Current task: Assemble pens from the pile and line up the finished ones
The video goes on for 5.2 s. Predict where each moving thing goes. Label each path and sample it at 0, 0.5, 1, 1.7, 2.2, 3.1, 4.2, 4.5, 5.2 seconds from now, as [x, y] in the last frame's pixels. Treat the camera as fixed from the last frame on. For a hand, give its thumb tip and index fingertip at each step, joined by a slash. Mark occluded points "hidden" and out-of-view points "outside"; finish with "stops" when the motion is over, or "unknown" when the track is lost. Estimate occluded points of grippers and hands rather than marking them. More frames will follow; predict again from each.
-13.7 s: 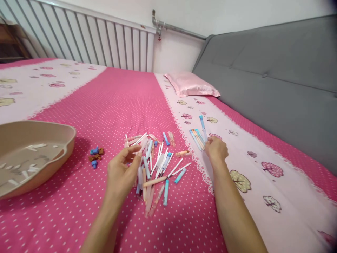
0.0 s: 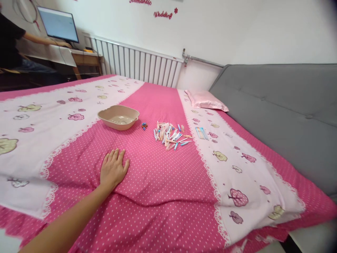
translucent pale pen barrel: hidden hidden hidden hidden hidden [175, 135] [175, 134] [176, 132] [173, 126]
left hand: [128, 161]/[124, 150] [127, 161]/[123, 150] [127, 160]/[123, 150] [151, 128]/[149, 124] unknown

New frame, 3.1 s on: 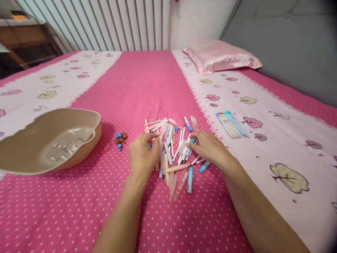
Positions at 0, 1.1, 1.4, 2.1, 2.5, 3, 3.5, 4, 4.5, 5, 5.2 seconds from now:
translucent pale pen barrel: [182, 147] [181, 147] [183, 143] [176, 135] [169, 135] [161, 133] [162, 133] [162, 135] [164, 136] stops
thin white pen refill: hidden hidden hidden hidden hidden hidden [179, 150] [185, 130] [183, 129] [179, 132] [180, 130]
left hand: [157, 138]/[157, 136] [153, 140]/[157, 136] [153, 141]/[156, 136] [161, 140]/[163, 133] [169, 143]/[170, 131] [159, 139]/[161, 131] [159, 139]/[161, 132] [158, 141]/[162, 133] [159, 142]/[164, 134] [162, 142]/[167, 136] [163, 143]/[168, 137]
right hand: [188, 142]/[189, 141] [187, 143]/[183, 144] [184, 143]/[183, 144] [182, 135]/[177, 134] [175, 138]/[173, 131] [186, 145]/[179, 146] [186, 145]/[182, 149] [195, 129]/[191, 128] [194, 128]/[190, 127] [194, 127]/[184, 125] [196, 127]/[186, 122]

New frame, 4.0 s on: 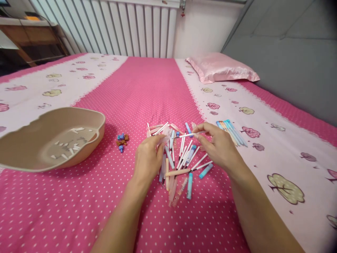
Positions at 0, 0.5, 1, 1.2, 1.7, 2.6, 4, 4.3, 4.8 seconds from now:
translucent pale pen barrel: [165, 139] [166, 140] [166, 142] [167, 143] [167, 142] [167, 141] [151, 133] stops
thin white pen refill: [187, 135] [186, 135] [182, 136] [183, 135] [186, 135] [184, 135] [149, 120] stops
left hand: [161, 144]/[164, 137] [162, 145]/[167, 138] [164, 146]/[169, 140] [165, 146]/[170, 141] [165, 146]/[170, 139] [165, 145]/[169, 139] [159, 135]/[155, 132] stops
right hand: [198, 135]/[194, 134] [197, 134]/[192, 133] [197, 133]/[188, 130] [199, 133]/[189, 127] [202, 129]/[193, 124] [199, 130]/[193, 122] [178, 146]/[173, 141] [174, 152]/[169, 144] [176, 148]/[171, 145]

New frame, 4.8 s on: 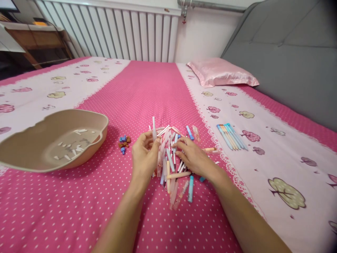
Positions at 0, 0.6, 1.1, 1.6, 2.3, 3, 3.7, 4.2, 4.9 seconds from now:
translucent pale pen barrel: [155, 136] [155, 136] [157, 136] [164, 142] [168, 145] [172, 145] [173, 145] [176, 147] [179, 147]
thin white pen refill: [154, 122] [154, 122] [157, 123] [172, 131] [178, 139] hidden hidden hidden hidden
blue pen top with darker blue end: [190, 133] [190, 133] [192, 135] [198, 124] [196, 129] [192, 131] [191, 132] [191, 131] [186, 128]
left hand: [162, 138]/[159, 134] [162, 138]/[158, 134] [164, 139]/[161, 135] [166, 145]/[169, 140] [168, 148]/[172, 141] [172, 149]/[176, 141] [174, 149]/[177, 142] [177, 150]/[180, 145] [183, 151]/[189, 150]
right hand: [178, 150]/[172, 148] [191, 141]/[187, 136] [190, 143]/[190, 138] [209, 120]/[206, 123] [206, 121]/[203, 124] [187, 133]/[188, 126] [182, 140]/[182, 130] [181, 140]/[182, 131] [181, 139]/[180, 141]

